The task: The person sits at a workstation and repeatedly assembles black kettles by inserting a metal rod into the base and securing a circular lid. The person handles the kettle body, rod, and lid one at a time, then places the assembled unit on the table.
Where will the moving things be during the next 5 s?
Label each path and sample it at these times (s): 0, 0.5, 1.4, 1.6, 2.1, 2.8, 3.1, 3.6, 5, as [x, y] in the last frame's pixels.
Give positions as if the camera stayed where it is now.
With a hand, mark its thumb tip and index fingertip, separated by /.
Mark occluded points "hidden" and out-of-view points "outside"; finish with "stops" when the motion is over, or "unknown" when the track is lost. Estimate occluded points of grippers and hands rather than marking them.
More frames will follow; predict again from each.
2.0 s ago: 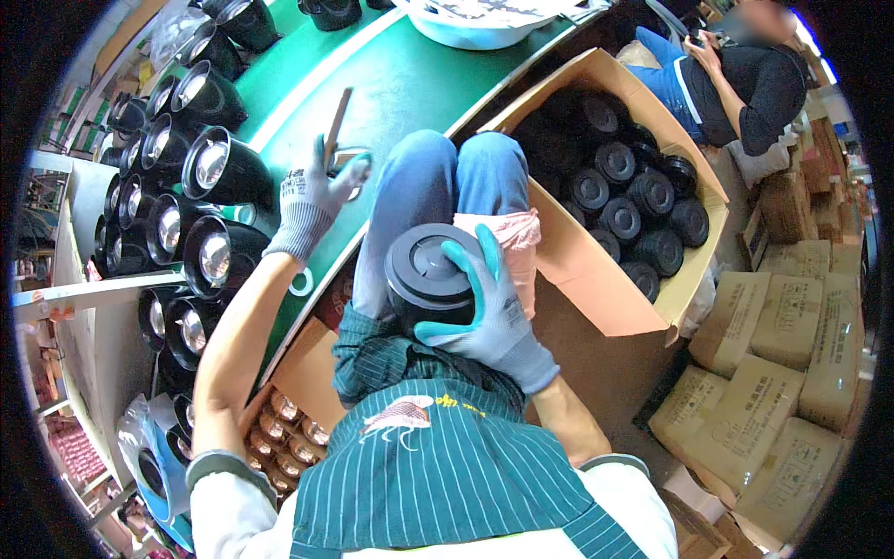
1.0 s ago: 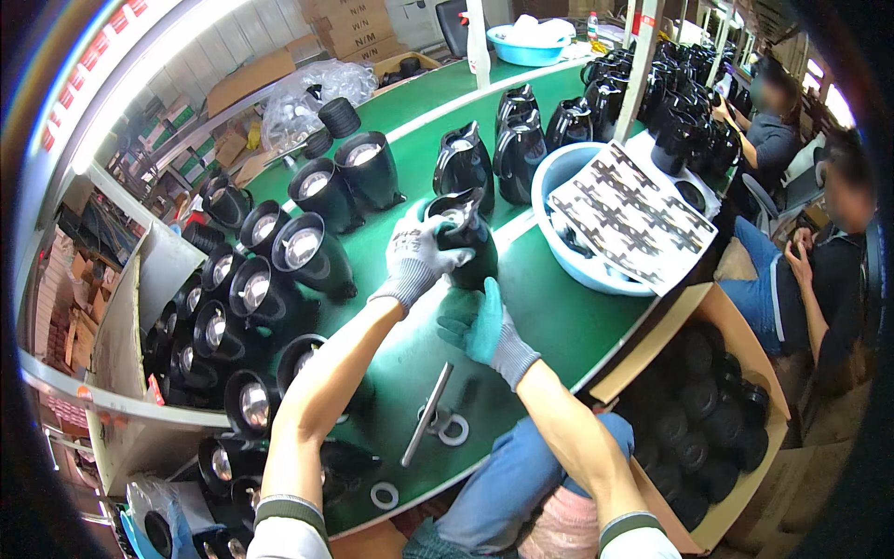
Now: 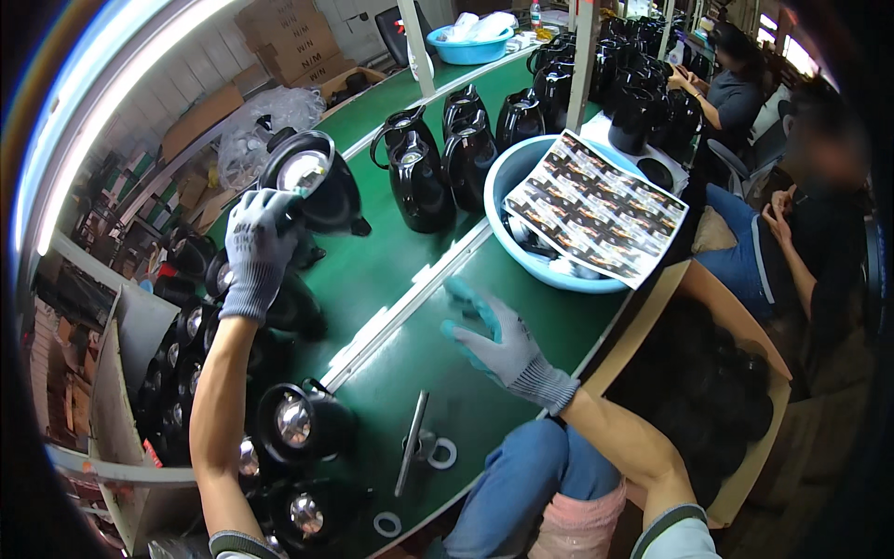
black kettle: [316, 183] outside [503, 501] [523, 500] [522, 507] outside outside outside outside
round black lid: hidden hidden hidden hidden [619, 532] outside outside outside outside
left hand: [303, 221]/[300, 199] [420, 551]/[440, 528] [499, 496]/[499, 469] [503, 496]/[503, 469] [522, 502]/[530, 478] [455, 513]/[457, 487] [470, 527]/[468, 506] [454, 529]/[454, 508] [460, 548]/[462, 532]
right hand: [452, 329]/[459, 281] [559, 552]/[561, 530] [617, 388]/[655, 360] [615, 381]/[648, 353] outside/[618, 488] outside/[627, 523] outside/[642, 497] outside/[626, 550] [609, 542]/[601, 485]

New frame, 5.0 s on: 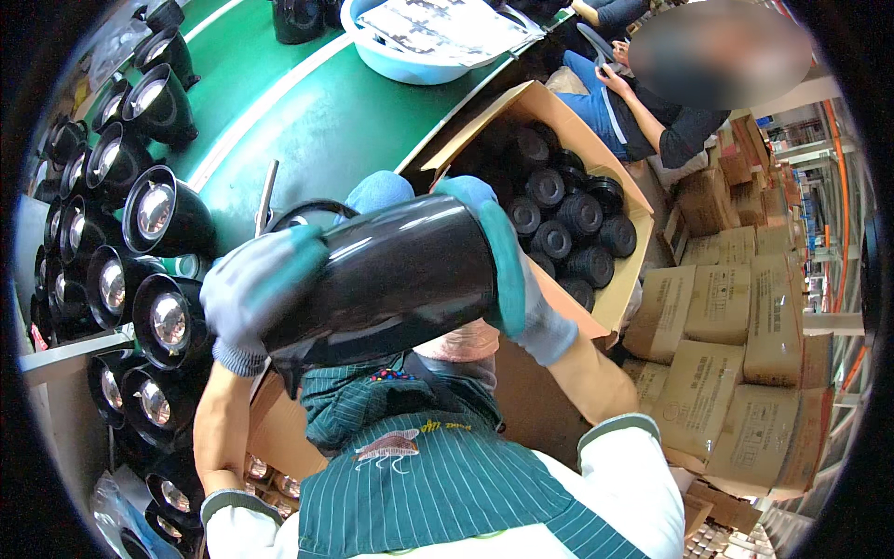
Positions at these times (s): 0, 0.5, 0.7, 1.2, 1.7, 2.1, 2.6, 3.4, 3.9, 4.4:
metal T-handle wrench: [265, 200] [265, 200] [265, 200] [265, 200] [265, 200] [265, 200] [413, 207] [419, 273] [339, 202] [260, 209]
black kettle: [377, 284] [392, 301] [348, 284] [388, 279] [418, 285] [418, 317] [419, 321] [419, 321] [420, 319] [453, 265]
round black lid: [483, 259] [488, 283] [450, 273] [492, 270] [514, 245] [420, 279] [420, 282] [420, 282] [419, 299] [499, 209]
left hand: [316, 272]/[313, 236] [308, 281]/[313, 249] [291, 272]/[302, 249] [319, 270]/[309, 230] [343, 282]/[322, 230] [295, 257]/[285, 233] [379, 245]/[381, 199] [418, 292]/[386, 234] [306, 199]/[326, 209] [281, 235]/[235, 210]
right hand: [479, 232]/[453, 196] [481, 267]/[448, 218] [483, 340]/[463, 229] [458, 362]/[485, 245] [506, 258]/[476, 222] [434, 301]/[439, 246] [494, 225]/[466, 198] [429, 224]/[398, 215] [438, 348]/[444, 261] [484, 285]/[509, 208]

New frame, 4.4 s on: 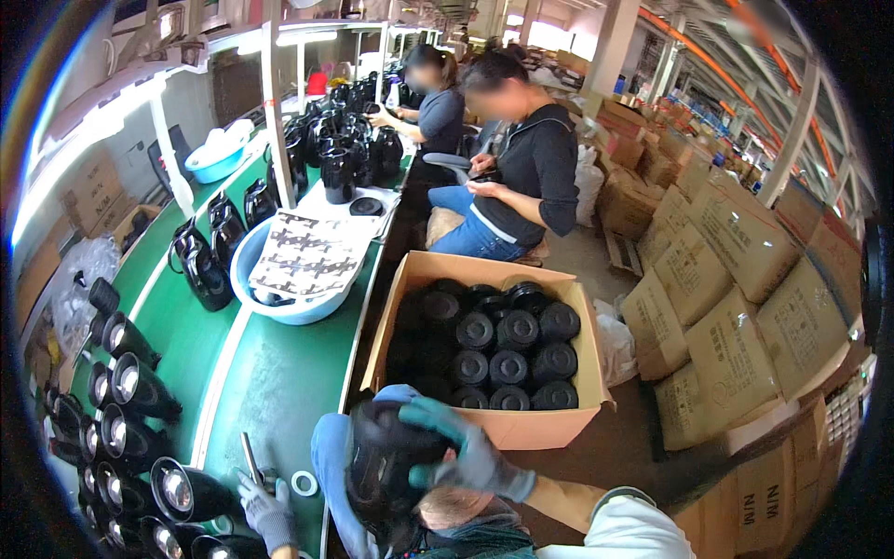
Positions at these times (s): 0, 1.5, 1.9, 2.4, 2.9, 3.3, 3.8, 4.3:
black kettle: [391, 475] [192, 316] stops
black kettle: [128, 340] [116, 302] [153, 372] [359, 464] [306, 483] [283, 495] [333, 468] [340, 516]
round black lid: hidden hidden hidden hidden hidden hidden [403, 370] [385, 494]
left hand: [282, 481]/[237, 472] [110, 317]/[102, 301] [134, 408]/[126, 379] [311, 519]/[277, 480] [315, 491]/[308, 475] [313, 498]/[308, 487] [330, 482]/[330, 466] [334, 520]/[338, 499]
right hand: [419, 479]/[409, 415] [323, 375]/[299, 402] [240, 406]/[201, 335] [417, 498]/[418, 446] [427, 383]/[425, 375] [440, 402]/[425, 384] [426, 418]/[404, 344] [435, 536]/[368, 472]

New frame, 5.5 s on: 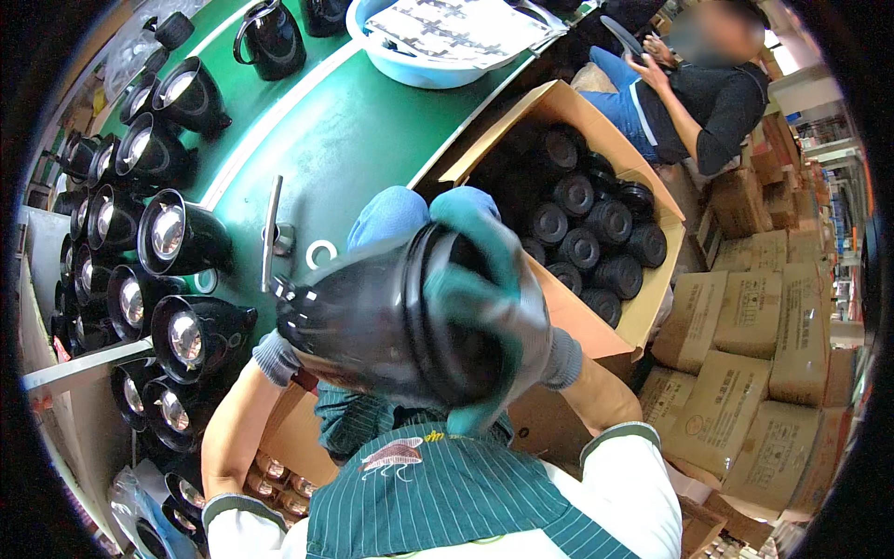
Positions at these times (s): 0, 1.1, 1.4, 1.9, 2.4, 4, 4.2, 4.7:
metal T-handle wrench: [274, 235] [274, 235] [274, 235] [274, 235] [288, 201] [420, 307] [436, 322] [426, 291]
black kettle: [370, 314] [367, 309] [354, 306] [443, 298] [406, 355] stops
round black lid: [458, 314] [479, 295] [450, 296] [523, 230] [410, 336] stops
left hand: [340, 303]/[347, 288] [306, 296]/[306, 272] [300, 293]/[304, 266] [365, 340]/[354, 296] [301, 230]/[278, 213] [446, 252]/[457, 236] [486, 258]/[483, 258] [462, 280]/[447, 233]
right hand: [441, 385]/[432, 272] [468, 324]/[457, 241] [450, 380]/[452, 245] [525, 255]/[492, 211] [449, 324]/[436, 240] [465, 417]/[472, 393] [426, 452]/[444, 430] [374, 450]/[390, 417]

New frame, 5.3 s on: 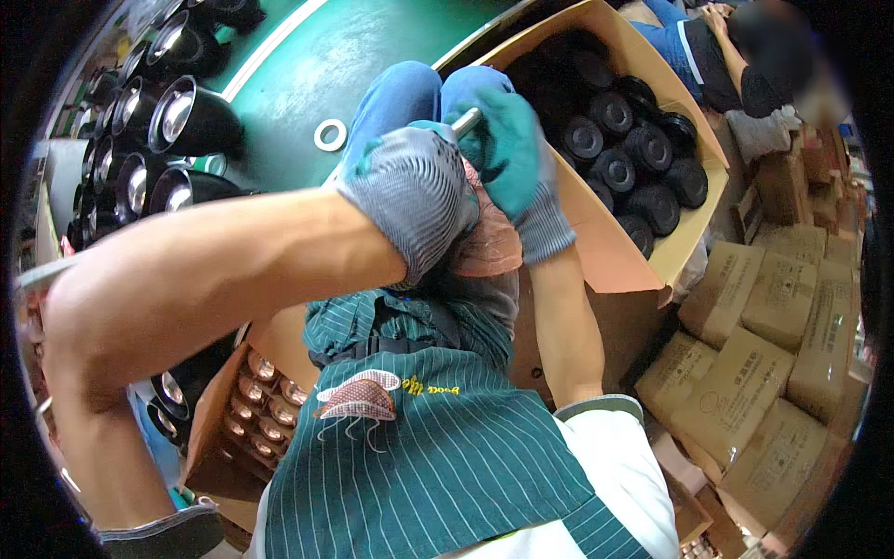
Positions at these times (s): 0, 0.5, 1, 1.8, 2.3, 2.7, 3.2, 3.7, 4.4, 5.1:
metal T-handle wrench: [461, 129] [442, 177] [322, 77] [301, 86] stops
black kettle: [409, 228] [409, 228] [415, 226] outside outside stops
black kettle: outside outside outside outside outside outside [358, 92] [318, 158] [378, 143] [371, 152]
left hand: [469, 192]/[432, 166] [417, 222]/[414, 160] [335, 99]/[311, 84] outside outside [229, 2]/outside [269, 128]/[267, 83] [323, 151]/[340, 145] [369, 151]/[381, 147] [385, 198]/[399, 158]
right hand: [505, 106]/[479, 99] [498, 143]/[486, 166] [410, 259]/[430, 179] outside/[357, 0] outside outside [430, 131]/[459, 66] [543, 93]/[541, 82] [525, 139]/[521, 128] [467, 211]/[473, 79]

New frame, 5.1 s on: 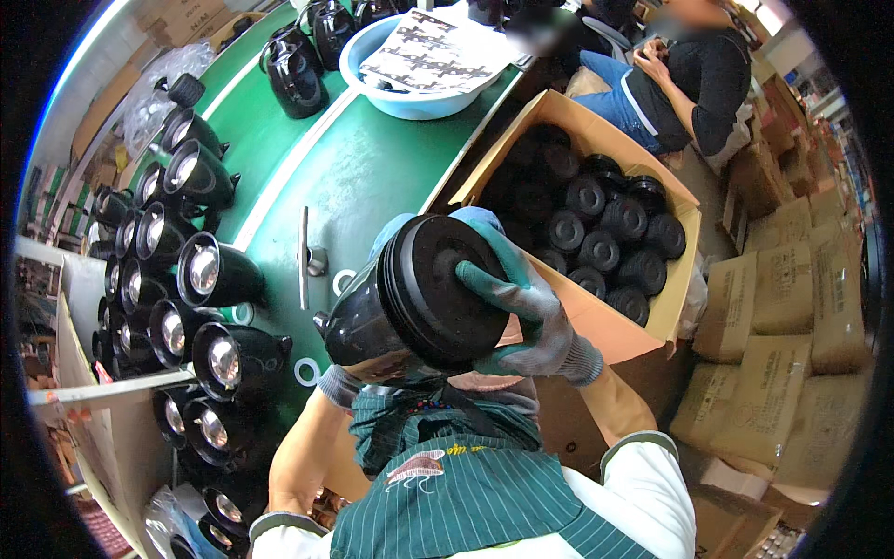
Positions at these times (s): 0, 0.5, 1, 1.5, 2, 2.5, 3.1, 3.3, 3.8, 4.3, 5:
metal T-handle wrench: [307, 259] [307, 259] [307, 259] [307, 259] [307, 259] [307, 259] [303, 243] [312, 231] [438, 291] [440, 326] [444, 314]
black kettle: [384, 307] [391, 335] [395, 288] [379, 322] [365, 325] [390, 327] [407, 360] [434, 340] stops
round black lid: [447, 291] [463, 322] [483, 271] [486, 289] [490, 284] [497, 292] [407, 336] [436, 343] stops
left hand: [403, 343]/[408, 306] [409, 359]/[424, 325] [336, 293]/[337, 267] [321, 316]/[320, 286] [315, 320]/[316, 289] [333, 313]/[328, 280] [319, 257]/[287, 250] [328, 249]/[309, 234] [426, 341]/[414, 290] [402, 283]/[412, 271] [510, 259]/[518, 253]
right hand: [475, 365]/[460, 270] [482, 404]/[456, 305] [499, 302]/[474, 281] [480, 304]/[473, 256] [460, 294]/[457, 256] [474, 322]/[478, 273] [387, 367]/[391, 308] [472, 293]/[449, 247] [444, 241]/[415, 242] [508, 283]/[469, 297] [386, 436]/[409, 404]

